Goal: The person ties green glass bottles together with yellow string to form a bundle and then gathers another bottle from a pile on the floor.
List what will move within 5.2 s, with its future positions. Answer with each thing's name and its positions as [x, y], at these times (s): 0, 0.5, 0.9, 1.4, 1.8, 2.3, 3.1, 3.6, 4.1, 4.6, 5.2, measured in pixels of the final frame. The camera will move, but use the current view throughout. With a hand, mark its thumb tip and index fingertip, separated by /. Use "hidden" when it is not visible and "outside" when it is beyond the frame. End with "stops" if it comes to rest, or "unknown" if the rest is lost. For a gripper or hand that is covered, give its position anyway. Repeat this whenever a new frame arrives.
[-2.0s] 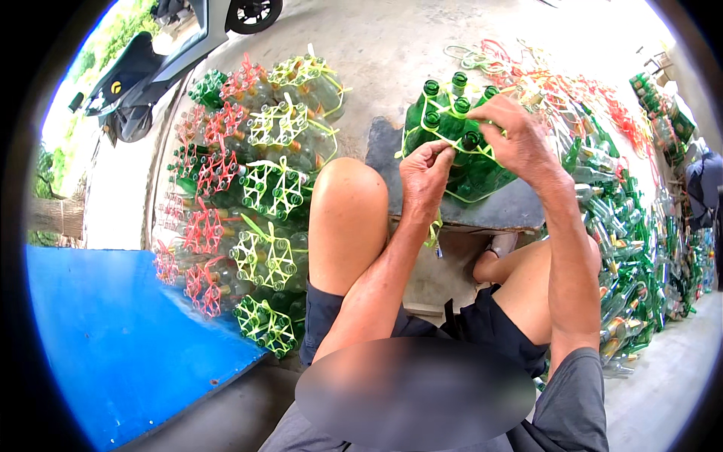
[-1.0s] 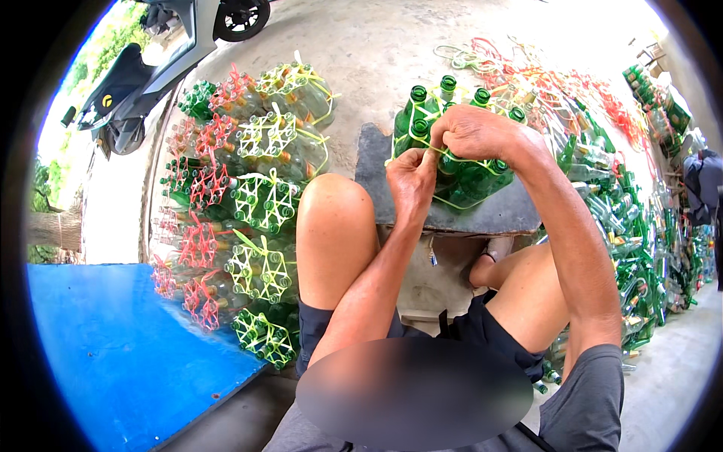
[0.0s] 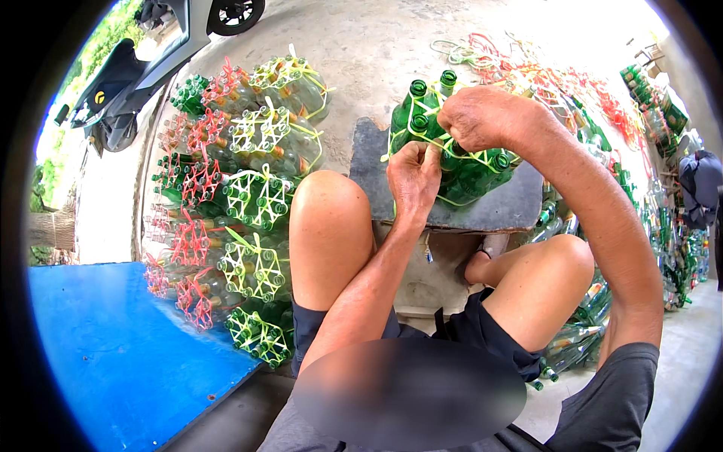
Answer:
left hand: [434, 144]/[432, 155] [437, 144]/[435, 158] [437, 144]/[437, 156] [436, 145]/[442, 151] [437, 144]/[445, 147] [436, 146]/[444, 148] [423, 147]/[426, 151] [415, 145]/[397, 124] [412, 149]/[399, 130] [426, 164]/[411, 144] [440, 174]/[421, 150]
right hand: [465, 133]/[461, 132] [480, 123]/[482, 119] [470, 104]/[473, 98] [469, 95]/[461, 91] [453, 91]/[449, 89] [454, 91]/[450, 94] [481, 138]/[489, 135] [479, 170]/[496, 165] [490, 168]/[498, 160] [500, 161]/[508, 148] [508, 162]/[513, 143]

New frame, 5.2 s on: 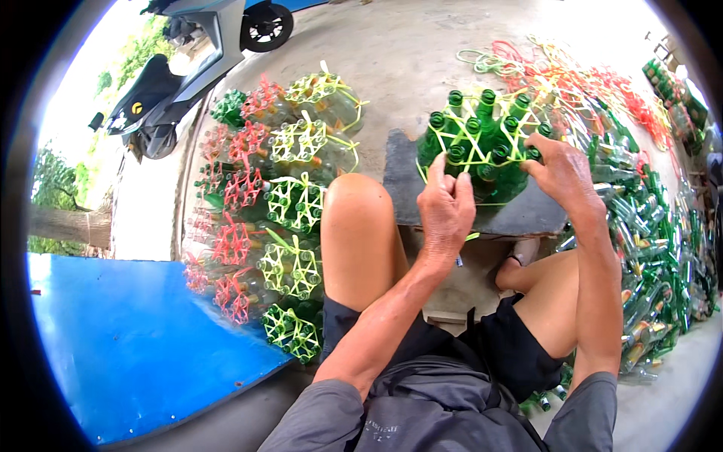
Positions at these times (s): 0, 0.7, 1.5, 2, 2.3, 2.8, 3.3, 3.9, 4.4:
yellow string: [472, 156] [469, 187] [472, 158] [475, 159] [474, 159] [474, 167] [482, 152] [479, 149] [475, 145]
left hand: [464, 177]/[446, 155] [464, 197]/[468, 201] [460, 161]/[471, 154] [461, 162]/[472, 154] [463, 163]/[472, 153] [465, 159]/[470, 153] [473, 153]/[468, 149] stops
right hand: [529, 164]/[533, 145] [469, 177]/[477, 188] [473, 177]/[476, 178] [474, 171]/[475, 180] [475, 163]/[480, 182] [473, 181]/[483, 197] [487, 141]/[489, 151] [496, 135]/[494, 131] [488, 139]/[487, 123]

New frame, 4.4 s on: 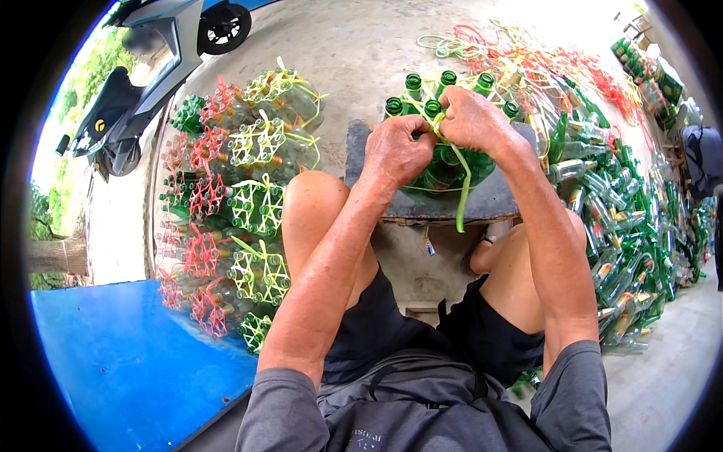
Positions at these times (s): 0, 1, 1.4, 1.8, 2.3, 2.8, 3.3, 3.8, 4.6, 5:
yellow string: [438, 130] [437, 129] [435, 132] [430, 128] [428, 127] [437, 134] [442, 142] stops
right hand: [451, 122]/[450, 106] [452, 122]/[444, 101] [454, 132]/[449, 121] [446, 132]/[439, 126] [445, 132]/[444, 131] [447, 157]/[445, 154] [450, 178]/[451, 174] [445, 183]/[445, 179] [449, 188]/[449, 183] [499, 165]/[499, 157]

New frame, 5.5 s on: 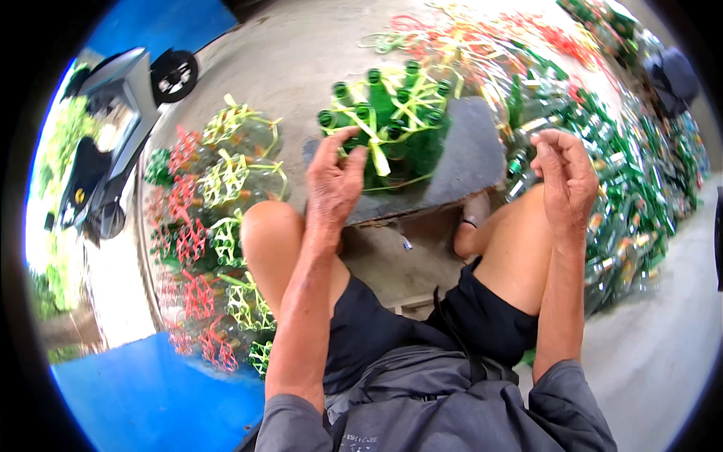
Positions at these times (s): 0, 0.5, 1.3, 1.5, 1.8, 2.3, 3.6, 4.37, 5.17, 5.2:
left hand: [359, 150]/[354, 130] [351, 157]/[345, 133] [343, 106]/[365, 95] [337, 106]/[367, 103] [340, 114]/[367, 111] [383, 112]/[377, 115] [376, 87]/[377, 92] [387, 74]/[388, 73] [402, 62]/[400, 57] [400, 64]/[397, 58]
right hand: [542, 144]/[541, 137] [553, 248]/[553, 245] [533, 262]/[533, 259] [528, 266]/[528, 263] unknown

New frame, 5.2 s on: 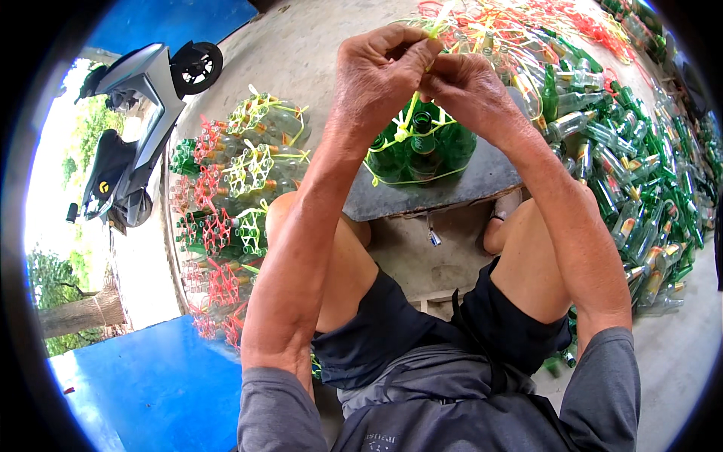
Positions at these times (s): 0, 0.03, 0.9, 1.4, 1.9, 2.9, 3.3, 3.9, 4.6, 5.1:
yellow string: [407, 120] [407, 119] [406, 134] [405, 137] [408, 133] [416, 113] stops
left hand: [438, 46]/[435, 41] [436, 49]/[432, 42] [400, 151]/[401, 146] [401, 156]/[402, 151] [404, 157]/[402, 149] [346, 190]/[344, 173] [310, 192]/[310, 185] stops
right hand: [414, 78]/[414, 81] [417, 80]/[417, 83] [412, 97]/[440, 106] [416, 93]/[432, 105] [434, 90]/[446, 98] [556, 129]/[560, 128] [586, 189]/[592, 178] [570, 280]/[573, 277] [564, 317]/[572, 314] [561, 326]/[569, 324]

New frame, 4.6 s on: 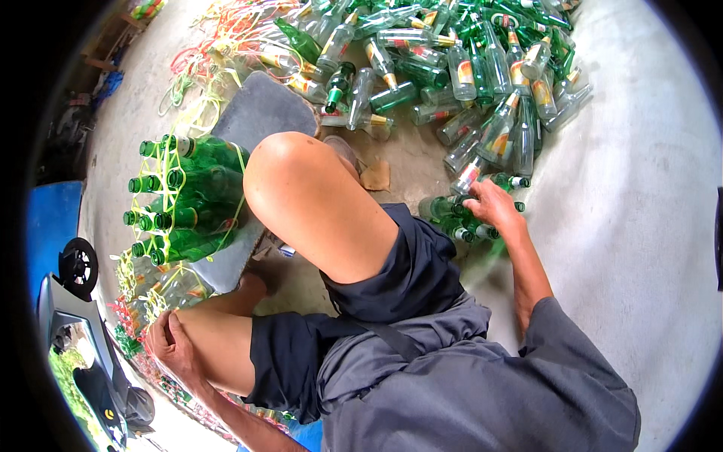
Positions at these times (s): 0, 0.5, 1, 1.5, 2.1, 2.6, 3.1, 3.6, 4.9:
green glass bottle: [450, 207] [455, 205] [455, 203] [461, 192] [463, 193] [462, 172] [423, 132] [410, 117] [409, 105]
right hand: [467, 203]/[474, 193] [475, 211]/[482, 202] [474, 204]/[482, 201] [468, 187]/[474, 183] [474, 186]/[479, 182] [481, 163]/[490, 163] [437, 129]/[445, 125] [420, 115]/[429, 110] [423, 104]/[432, 84]

